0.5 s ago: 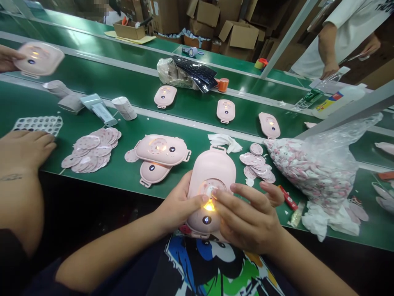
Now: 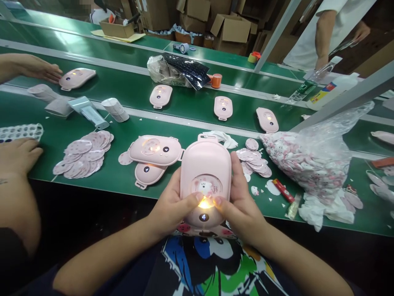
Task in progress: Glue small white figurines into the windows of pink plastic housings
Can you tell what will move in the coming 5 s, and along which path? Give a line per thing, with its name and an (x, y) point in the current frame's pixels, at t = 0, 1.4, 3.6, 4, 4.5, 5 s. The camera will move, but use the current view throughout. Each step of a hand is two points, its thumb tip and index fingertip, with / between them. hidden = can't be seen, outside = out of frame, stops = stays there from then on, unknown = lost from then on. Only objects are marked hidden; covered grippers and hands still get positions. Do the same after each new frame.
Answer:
pink plastic housing: (206, 183) (204, 180) (226, 104) stops
pink plastic housing: (161, 95) (161, 95) (186, 100) (182, 67) (152, 157) (173, 167)
left hand: (201, 193)/(196, 167) (203, 194)/(197, 175) (185, 96)/(181, 98) (188, 52)/(189, 56) (153, 162)/(149, 145) (173, 172)/(169, 148)
right hand: (216, 196)/(235, 156) (214, 198)/(237, 157) (254, 177)/(245, 170) (259, 186)/(251, 180) (238, 155)/(240, 150) (232, 160)/(231, 147)

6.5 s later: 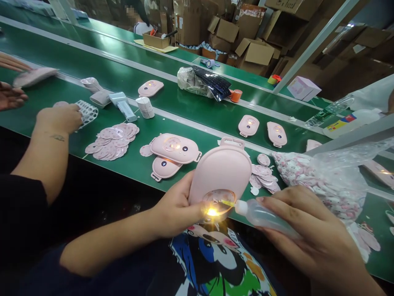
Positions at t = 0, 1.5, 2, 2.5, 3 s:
pink plastic housing: (219, 183) (219, 180) (210, 177) (202, 174) (195, 172)
small clear glue bottle: (266, 217) (284, 214) (224, 155) (228, 158) (228, 158)
left hand: (217, 208)/(218, 174) (213, 194)/(214, 170) unknown
right hand: (267, 218)/(259, 206) (280, 217)/(277, 202) (216, 166)/(223, 153) (330, 152)/(331, 152) (298, 183)/(292, 171)

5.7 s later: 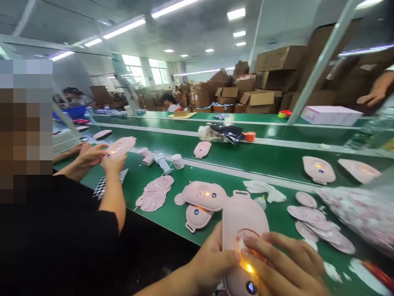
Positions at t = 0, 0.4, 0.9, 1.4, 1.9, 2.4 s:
pink plastic housing: (244, 240) (256, 247) (263, 243) (263, 238) (265, 240) (268, 241)
small white figurine: hidden (256, 249) (267, 245) (266, 240) (265, 242) (268, 245)
left hand: (246, 263)/(245, 229) (254, 261)/(254, 231) (263, 253)/(256, 229) (265, 251)/(259, 224) (271, 250)/(258, 227) (270, 246)/(259, 224)

